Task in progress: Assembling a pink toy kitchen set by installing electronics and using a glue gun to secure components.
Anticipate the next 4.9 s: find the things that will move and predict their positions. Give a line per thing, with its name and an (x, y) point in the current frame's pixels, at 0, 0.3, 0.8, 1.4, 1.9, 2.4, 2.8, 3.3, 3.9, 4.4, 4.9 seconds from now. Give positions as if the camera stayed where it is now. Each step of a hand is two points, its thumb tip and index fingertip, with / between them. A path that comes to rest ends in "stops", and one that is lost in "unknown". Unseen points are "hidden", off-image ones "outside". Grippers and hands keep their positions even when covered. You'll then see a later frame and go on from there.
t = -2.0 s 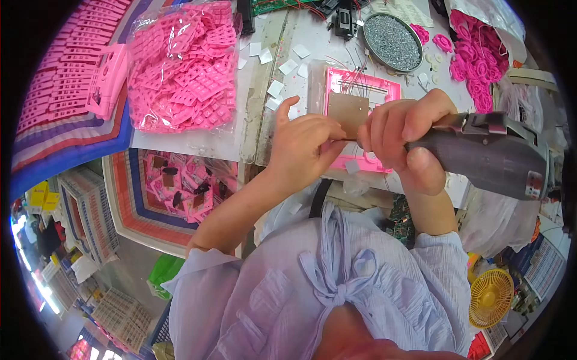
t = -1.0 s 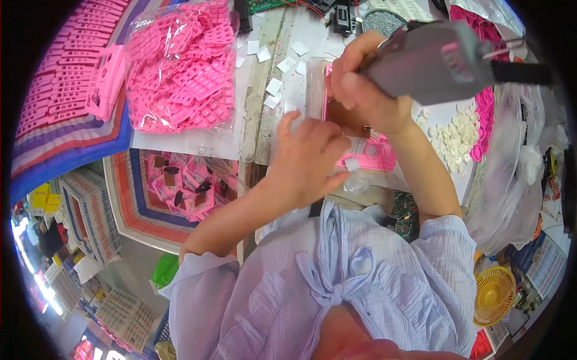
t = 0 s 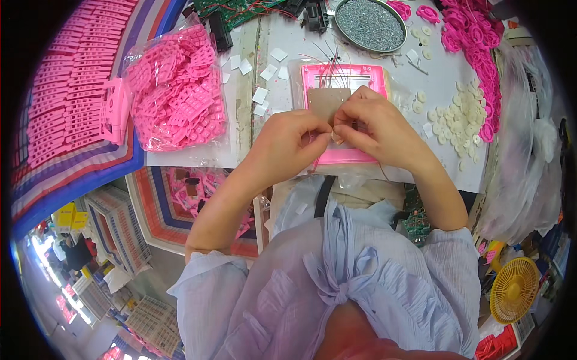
white adhesive square: (332, 134) (333, 133) (328, 133) (335, 133) (344, 138) hidden hidden hidden hidden hidden hidden
small copper component with wires: (337, 139) (337, 140) (338, 139) (339, 134) (345, 140) (339, 140) (334, 140) (330, 146) (328, 143) (327, 141) (323, 140)
left hand: (325, 138)/(325, 133) (328, 138)/(325, 133) (322, 136)/(320, 129) (327, 138)/(325, 138) (334, 137)/(334, 135) (336, 132)/(333, 131) (324, 134)/(328, 123) (327, 139)/(331, 131) (312, 140)/(327, 126) (305, 170)/(298, 168) (307, 103)/(314, 112)
right hand: (341, 132)/(342, 125) (342, 132)/(344, 125) (344, 133)/(346, 127) (350, 148)/(349, 131) (355, 146)/(356, 136) (343, 152)/(341, 143) (343, 152)/(339, 143) (347, 158)/(344, 149) (336, 164)/(335, 150) (340, 162)/(338, 148) (337, 157)/(330, 139)

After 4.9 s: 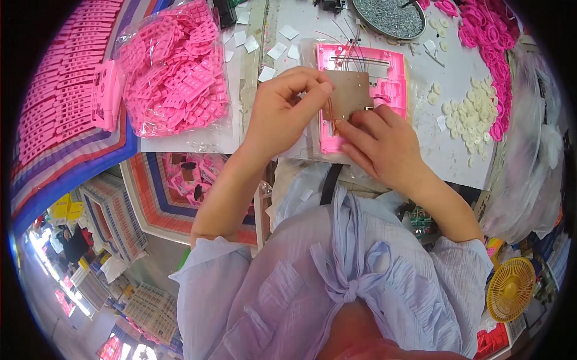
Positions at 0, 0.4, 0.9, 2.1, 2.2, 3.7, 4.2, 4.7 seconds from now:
pink toy casing with circuit board: (362, 95) (362, 95) (362, 95) (362, 95) (362, 95) (364, 98) (371, 105) (368, 103)
left hand: (322, 85)/(329, 95) (309, 86)/(330, 105) (302, 82)/(350, 116) (380, 131)/(390, 132) (379, 132)/(388, 132) (363, 163)/(388, 146) (339, 83)/(339, 65) (346, 58)/(333, 41)
right hand: (349, 144)/(344, 125) (353, 160)/(341, 133) (352, 154)/(345, 127) (360, 190)/(356, 178) (355, 194)/(349, 182) (405, 161)/(400, 149) (360, 61)/(371, 58) (363, 73)/(360, 68)

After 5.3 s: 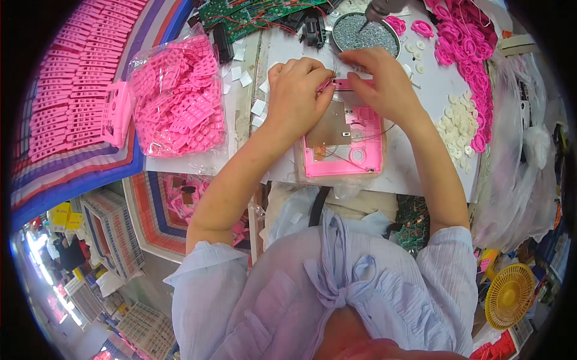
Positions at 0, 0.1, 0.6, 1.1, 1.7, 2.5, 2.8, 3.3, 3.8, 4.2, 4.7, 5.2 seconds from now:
left hand: (331, 89)/(330, 77) (330, 91)/(329, 78) (327, 86)/(327, 76) (324, 95)/(328, 86) (317, 87)/(317, 77) (336, 100)/(341, 95) (340, 108)/(341, 104) (341, 116)/(340, 112) (344, 102)/(339, 95) (345, 103)/(339, 96) (342, 102)/(340, 96) (339, 100)/(338, 98)
right hand: (351, 73)/(342, 58) (343, 76)/(334, 63) (351, 101)/(350, 93) (348, 102)/(352, 99) (349, 103)/(351, 98) (354, 131)/(356, 127) (358, 132)/(362, 127) (357, 128)/(359, 121) (355, 108)/(356, 98) (357, 109)/(357, 98) (361, 128)/(356, 119) (360, 125)/(353, 111)

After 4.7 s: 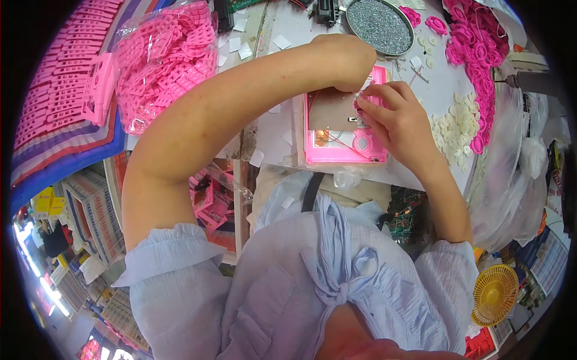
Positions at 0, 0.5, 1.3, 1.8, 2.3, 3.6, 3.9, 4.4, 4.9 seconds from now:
black plastic compartment: hidden hidden hidden hidden hidden hidden outside (371, 118) (344, 102)
left hand: (348, 86)/(346, 79) (345, 83)/(344, 80) (341, 39)/(333, 31) (342, 70)/(335, 66) (341, 88)/(342, 81) (329, 90)/(329, 84) (327, 90)/(327, 83) (314, 77)/(315, 72) (329, 88)/(331, 80)
right hand: (368, 115)/(363, 105) (366, 112)/(361, 96) (367, 116)/(360, 103) (347, 69)/(353, 66) (360, 98)/(360, 71) outside outside (371, 97)/(357, 86) (366, 115)/(361, 91)

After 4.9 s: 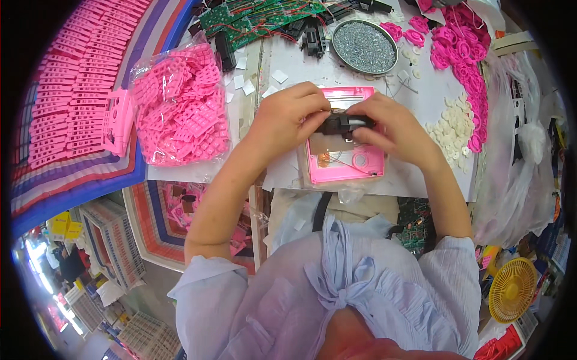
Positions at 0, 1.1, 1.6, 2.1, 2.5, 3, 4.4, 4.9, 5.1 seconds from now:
gray electric screwdriver: (515, 77) (515, 77) (515, 77) (515, 77) (515, 77) (471, 35) (478, 108) (460, 108) (460, 120)
black plastic compartment: (343, 124) (334, 128) (337, 128) (332, 130) (342, 122) (335, 121) (345, 127) (346, 131) (342, 133)
left hand: (324, 114)/(325, 107) (330, 114)/(323, 111) (330, 121)/(323, 121) (331, 116)/(323, 115) (335, 94)/(328, 92) (363, 45)/(356, 40) (333, 143)/(328, 116) (333, 146)/(325, 122) (330, 147)/(324, 124)
right hand: (360, 134)/(353, 113) (351, 133)/(343, 117) (357, 137)/(349, 122) (355, 139)/(350, 127) (527, 102)/(542, 87) (440, 27)/(438, 8) (379, 100)/(375, 67) (352, 105)/(357, 81) (333, 114)/(346, 98)

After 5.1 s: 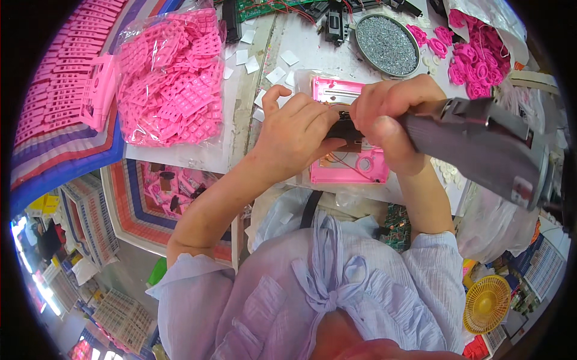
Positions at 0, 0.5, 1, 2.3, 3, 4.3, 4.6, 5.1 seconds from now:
gray electric screwdriver: (478, 148) (525, 63) hidden (521, 95) (514, 129) hidden (532, 69) (532, 69)
black plastic compartment: (344, 128) (352, 117) (347, 94) (349, 86) (356, 95) hidden hidden hidden
round magenta knob: hidden hidden hidden hidden hidden (445, 39) (376, 139) (368, 137)
left hand: (336, 144)/(335, 119) (338, 131)/(331, 102) (341, 133)/(338, 92) (385, 102)/(380, 96) (361, 106)/(364, 92) (221, 226)/(223, 189) (361, 155)/(365, 122) (354, 171)/(366, 142)
right hand: (362, 118)/(381, 103) (367, 137)/(359, 90) (372, 85)/(379, 67) (498, 82)/(490, 58) (464, 103)/(469, 74) (444, 50)/(447, 43) (384, 137)/(382, 113) (374, 132)/(378, 125)

